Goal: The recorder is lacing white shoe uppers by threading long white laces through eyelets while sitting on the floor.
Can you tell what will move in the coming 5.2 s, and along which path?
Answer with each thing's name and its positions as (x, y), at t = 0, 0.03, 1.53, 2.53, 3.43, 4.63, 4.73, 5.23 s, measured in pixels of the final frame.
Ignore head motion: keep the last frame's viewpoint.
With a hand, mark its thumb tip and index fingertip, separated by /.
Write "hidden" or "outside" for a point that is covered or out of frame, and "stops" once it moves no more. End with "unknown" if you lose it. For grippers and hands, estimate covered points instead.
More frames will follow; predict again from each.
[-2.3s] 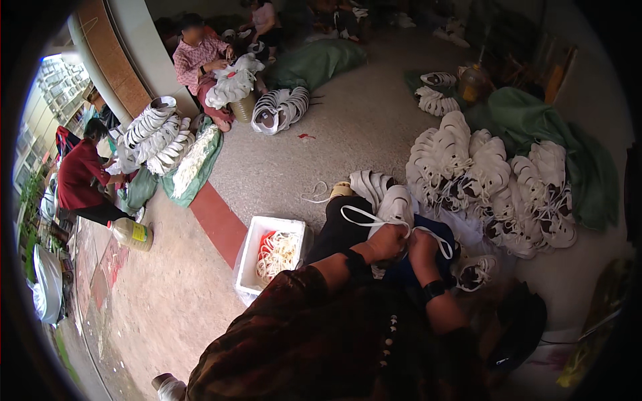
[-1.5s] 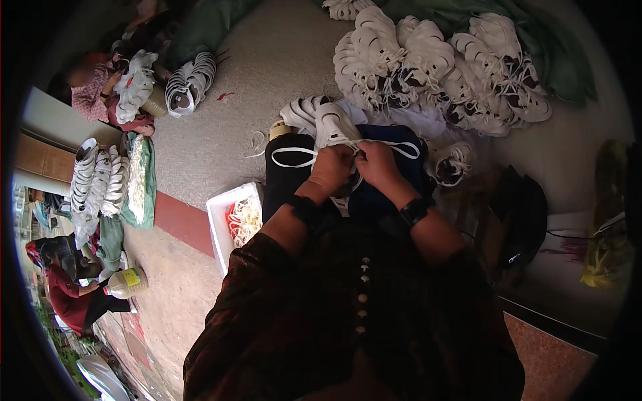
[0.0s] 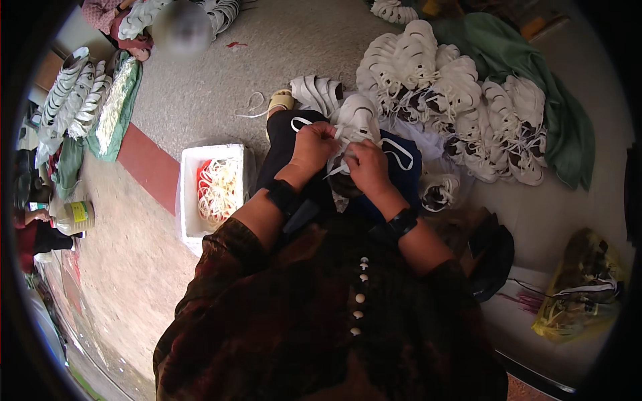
white shoe upper: (356, 128) (356, 129) (358, 133) (353, 145) (354, 142) (352, 131) (352, 130) (353, 139)
white shoelace: (343, 138) (343, 139) (374, 151) (362, 154) (366, 147) (364, 145) (364, 145) (342, 147)
left hand: (334, 141)/(336, 137) (334, 142)/(336, 138) (349, 161)/(345, 158) (229, 157)/(229, 157) (365, 169)/(366, 168) (367, 161)/(361, 161) (361, 162)/(354, 162) (298, 133)/(297, 136)
right hand: (348, 157)/(351, 153) (348, 157)/(351, 153) (423, 157)/(417, 160) (456, 186)/(455, 189) (382, 157)/(383, 163) (371, 165)/(372, 168) (372, 165)/(373, 169) (357, 156)/(359, 158)

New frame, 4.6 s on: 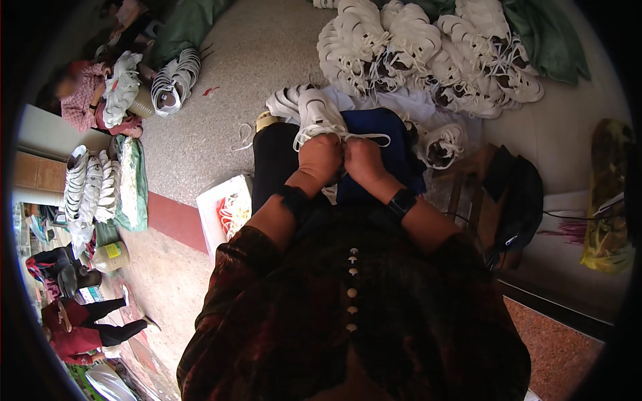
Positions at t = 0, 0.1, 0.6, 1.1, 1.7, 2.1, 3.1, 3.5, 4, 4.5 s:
white shoe upper: (321, 124) (321, 123) (319, 131) (326, 121) (326, 121) (325, 121) (359, 113) (383, 102) (324, 133) hidden
white shoelace: (331, 132) (331, 132) (305, 143) (320, 130) (323, 131) (327, 128) (385, 102) (351, 113) (320, 125) hidden
white shoe upper: hidden hidden hidden hidden hidden hidden (316, 132) (317, 130) (252, 125) (326, 132)
left hand: (340, 146)/(335, 148) (334, 149)/(329, 151) (264, 148)/(265, 150) (301, 142)/(302, 146) (307, 146)/(306, 151) (308, 159)/(306, 154) (315, 167)/(315, 160) (322, 170)/(324, 161) (257, 155)/(246, 150) (330, 177)/(330, 161)
right hand: (346, 148)/(348, 150) (346, 148)/(350, 150) (320, 145)/(324, 146) (318, 152)/(313, 152) (318, 155)/(312, 153) (319, 151)/(316, 156) (361, 143)/(360, 125) (382, 124)/(385, 108) (324, 168)/(324, 162) (353, 110)/(356, 110)

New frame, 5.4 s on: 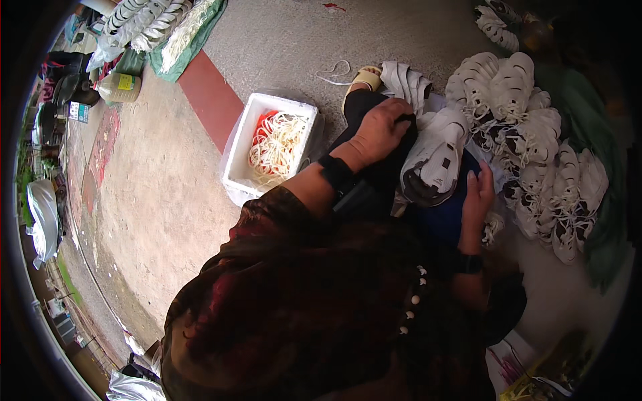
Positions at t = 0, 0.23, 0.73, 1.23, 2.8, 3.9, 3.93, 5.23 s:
white shoelace: hidden hidden hidden hidden (450, 151) (373, 114) stops
left hand: (405, 127)/(411, 112) (304, 130)/(305, 120) (292, 141)/(296, 136) (343, 120)/(342, 120) (441, 151)/(440, 151) (437, 138)/(436, 137) stops
right hand: (472, 173)/(480, 161) (489, 189)/(494, 184) (487, 197)/(490, 193) (477, 184)/(486, 175) (457, 158)/(461, 160) (444, 144)/(451, 142) (444, 144)/(451, 142) (447, 150)/(450, 148)

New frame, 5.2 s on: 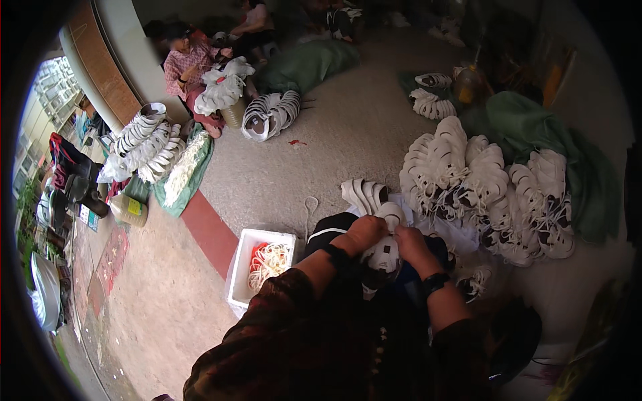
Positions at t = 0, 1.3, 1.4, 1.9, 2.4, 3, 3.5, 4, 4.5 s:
white shoelace: (327, 232) (379, 235) (383, 234) (380, 235) (348, 227) (343, 232) (351, 235) (346, 231) (380, 236)
left hand: (383, 231)/(381, 229) (187, 254)/(183, 258) (203, 259)/(196, 263) (350, 234)/(348, 238) (378, 247)/(376, 249) (388, 241)/(389, 240) (381, 250)/(388, 245) (386, 244)/(386, 240) (381, 272)/(381, 271)
right hand: (395, 237)/(397, 234) (503, 253)/(504, 255) (457, 250)/(457, 251) (400, 233)/(402, 235) (394, 230)/(397, 230) (396, 242)/(393, 237) (397, 242)/(393, 238) (394, 241)/(393, 240) (400, 239)/(400, 237)

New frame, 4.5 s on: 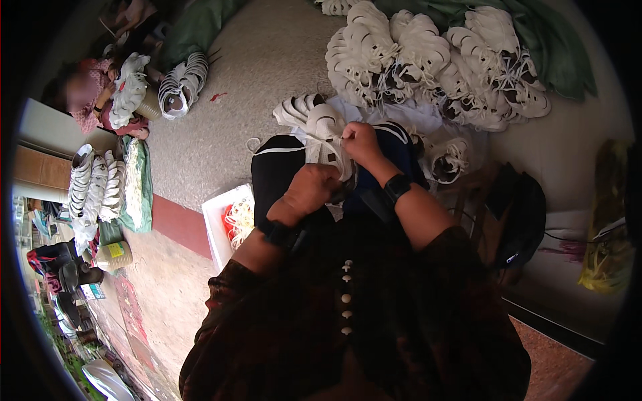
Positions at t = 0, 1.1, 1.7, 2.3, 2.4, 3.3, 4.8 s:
white shoelace: (323, 143) (374, 129) (376, 127) (369, 128) (368, 128) (336, 142) (318, 149)
left hand: (337, 181)/(337, 180) (317, 138)/(316, 134) (322, 147)/(317, 146) (316, 151)/(318, 145) (317, 150)/(318, 145) (340, 207)/(342, 204) (313, 154)/(312, 149)
right hand: (346, 138)/(345, 136) (331, 148)/(325, 136) (330, 145)/(330, 143) (323, 151)/(327, 147) (325, 151)/(327, 149) (348, 146)/(343, 145) (328, 157)/(338, 167)

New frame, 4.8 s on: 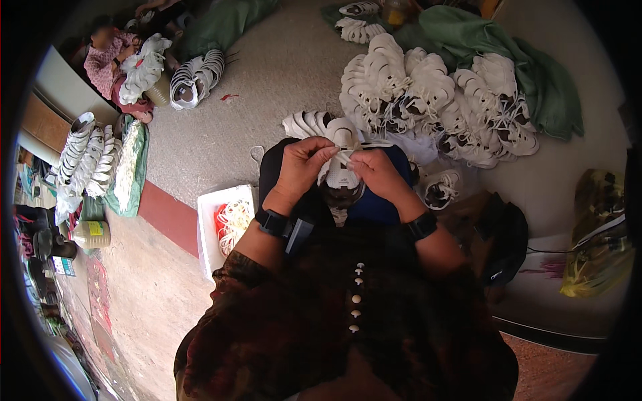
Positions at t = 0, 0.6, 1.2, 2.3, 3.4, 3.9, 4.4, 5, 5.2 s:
white shoelace: (342, 153) (406, 121) (387, 117) (407, 122) (345, 202) (342, 195) stops
left hand: (337, 157)/(336, 153) (340, 182)/(342, 160) (331, 149)/(326, 144) (337, 144)/(340, 141) (352, 177)/(346, 180) stops

